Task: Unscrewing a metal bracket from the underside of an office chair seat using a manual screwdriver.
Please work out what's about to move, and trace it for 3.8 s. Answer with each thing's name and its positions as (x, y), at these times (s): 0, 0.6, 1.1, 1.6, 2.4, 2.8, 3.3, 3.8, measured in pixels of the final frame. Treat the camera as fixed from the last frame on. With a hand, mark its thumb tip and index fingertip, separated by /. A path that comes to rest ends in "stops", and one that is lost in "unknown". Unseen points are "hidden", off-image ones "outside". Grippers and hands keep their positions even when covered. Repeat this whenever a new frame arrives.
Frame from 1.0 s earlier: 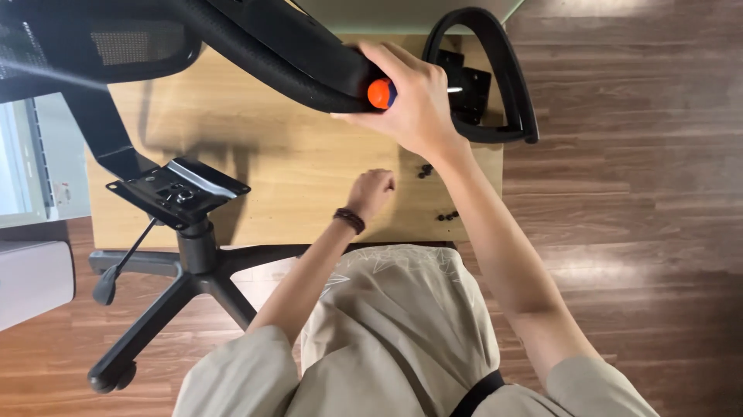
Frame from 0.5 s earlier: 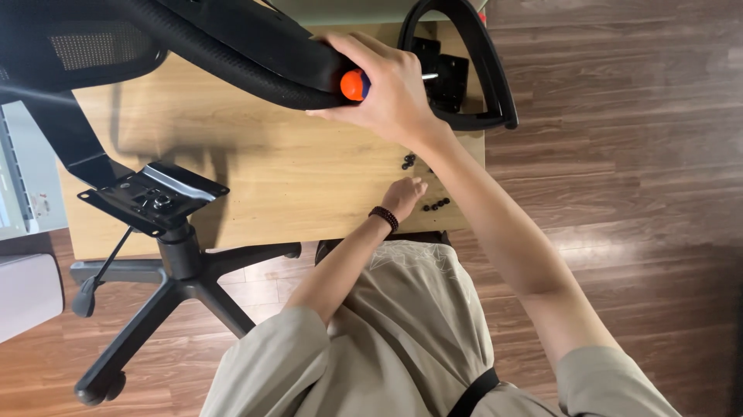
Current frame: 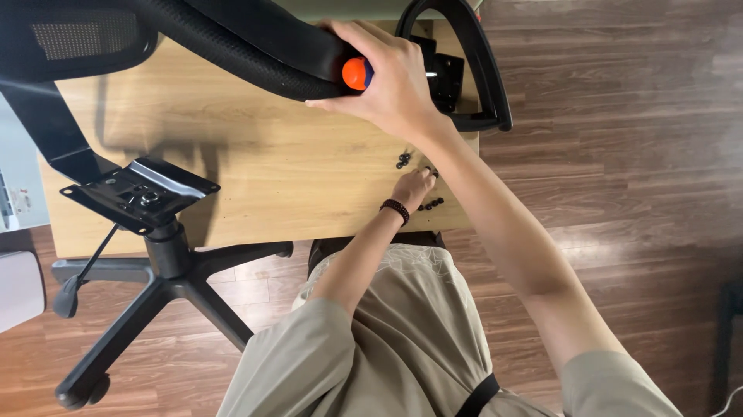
black office chair seat: (250, 42) (250, 43) (244, 42) (217, 31) (212, 100) (218, 95) (221, 94) (233, 99)
orange and blue screwdriver: (367, 73) (365, 74) (359, 73) (357, 92) (315, 214) (386, 161) (389, 159) (388, 153)
left hand: (422, 185)/(427, 183) (423, 183)/(431, 166) (395, 190)/(399, 187) (299, 151)/(312, 146) (165, 152)/(153, 136) (176, 150)/(159, 132) (183, 152)/(161, 135) (192, 150)/(172, 133)
right hand: (316, 104)/(331, 21) (314, 105)/(331, 20) (310, 106)/(326, 20) (308, 121)/(318, 44) (283, 223)/(268, 192) (358, 152)/(353, 148) (360, 152)/(357, 147) (371, 127)/(362, 131)

